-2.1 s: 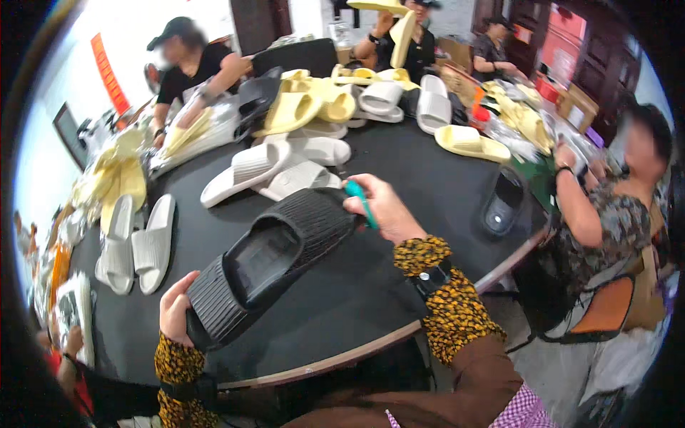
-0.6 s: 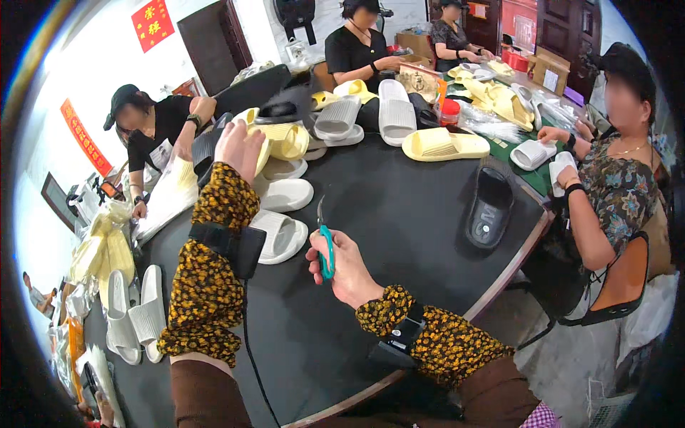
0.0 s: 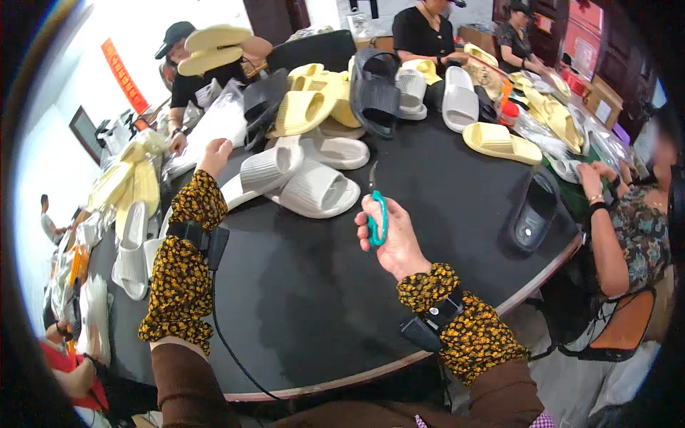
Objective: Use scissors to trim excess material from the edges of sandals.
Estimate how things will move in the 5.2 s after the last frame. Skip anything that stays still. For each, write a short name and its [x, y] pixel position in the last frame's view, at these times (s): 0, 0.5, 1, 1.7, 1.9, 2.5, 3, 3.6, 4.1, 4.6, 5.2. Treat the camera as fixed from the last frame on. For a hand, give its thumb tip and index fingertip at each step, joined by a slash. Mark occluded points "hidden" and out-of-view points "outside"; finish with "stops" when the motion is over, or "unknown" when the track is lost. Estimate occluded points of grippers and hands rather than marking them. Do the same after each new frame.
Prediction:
teal-handled scissors: [376, 208] [386, 209] [398, 194] [380, 204] [386, 205] [378, 202] [398, 187] [394, 181] stops
white ribbed sandal: [260, 174] [298, 159] [336, 161] [436, 150] stops
white ribbed sandal: [314, 189] [314, 189] [314, 189] [310, 194] [334, 190] [408, 184] stops
left hand: [228, 141]/[227, 142] [277, 152]/[278, 154] [377, 151]/[369, 158] [291, 165]/[277, 167] [316, 162]/[301, 160] [355, 157]/[353, 154] [307, 187]/[311, 193] [241, 214]/[247, 211] [229, 221]/[240, 221] stops
right hand: [366, 201]/[364, 203] [363, 203]/[363, 199] [387, 184]/[387, 171] [367, 197]/[369, 185] [371, 196]/[375, 180] [371, 194]/[374, 176] [392, 177]/[387, 166] [386, 168]/[380, 161] [383, 167]/[379, 162] [391, 166]/[381, 181] [382, 170]/[376, 164]

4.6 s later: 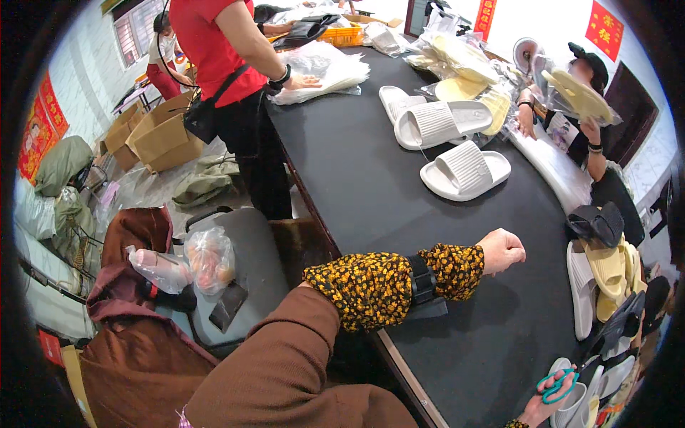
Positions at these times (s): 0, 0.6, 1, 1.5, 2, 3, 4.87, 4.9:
teal-handled scissors: [562, 383] [563, 380] [561, 379] [564, 380] [563, 377] [559, 374] [559, 369] [559, 368]
black ribbed sandal: hidden hidden hidden hidden hidden [557, 271] [505, 261] [496, 254]
left hand: [522, 255]/[521, 261] [537, 270]/[535, 274] outside unknown
right hand: [575, 377]/[565, 376] [573, 372]/[574, 362] [571, 371]/[572, 362] [573, 370]/[575, 362] [573, 368]/[574, 360] [570, 368]/[569, 357] [563, 362]/[567, 354] [562, 362]/[566, 354]

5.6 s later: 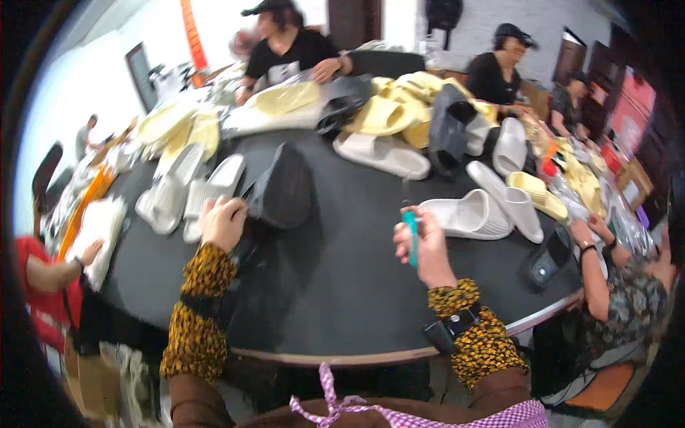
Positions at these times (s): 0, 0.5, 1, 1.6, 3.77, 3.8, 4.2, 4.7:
black ribbed sandal: [248, 230] [277, 238] [284, 239] [266, 237] [266, 237] [266, 237] [266, 237] [271, 232]
left hand: [246, 210]/[246, 208] [267, 203]/[270, 204] [275, 229]/[278, 226] [264, 230]/[270, 198] [62, 223]/[85, 201] [65, 215]/[90, 193] [209, 194]/[211, 173] [273, 247]/[262, 206]
right hand: [406, 227]/[406, 213] [390, 229]/[396, 214] [390, 225]/[396, 212] [390, 228]/[397, 212] [396, 229]/[402, 211] stops

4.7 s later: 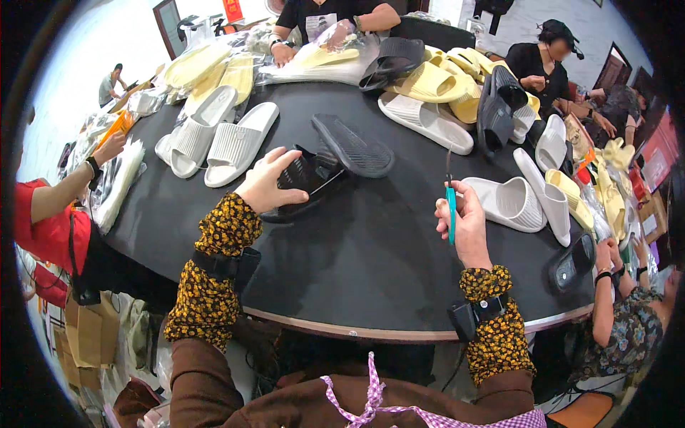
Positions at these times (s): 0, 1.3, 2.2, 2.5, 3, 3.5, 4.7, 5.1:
black ribbed sandal: [303, 182] [273, 120] [266, 142] [267, 143] [274, 142] [283, 163] stops
left hand: [302, 198]/[296, 153] [260, 135]/[272, 136] [250, 159]/[262, 168] [256, 175]/[261, 177] [276, 186]/[271, 177] [332, 200]/[326, 182] [298, 196]/[292, 178] [297, 197]/[291, 178]

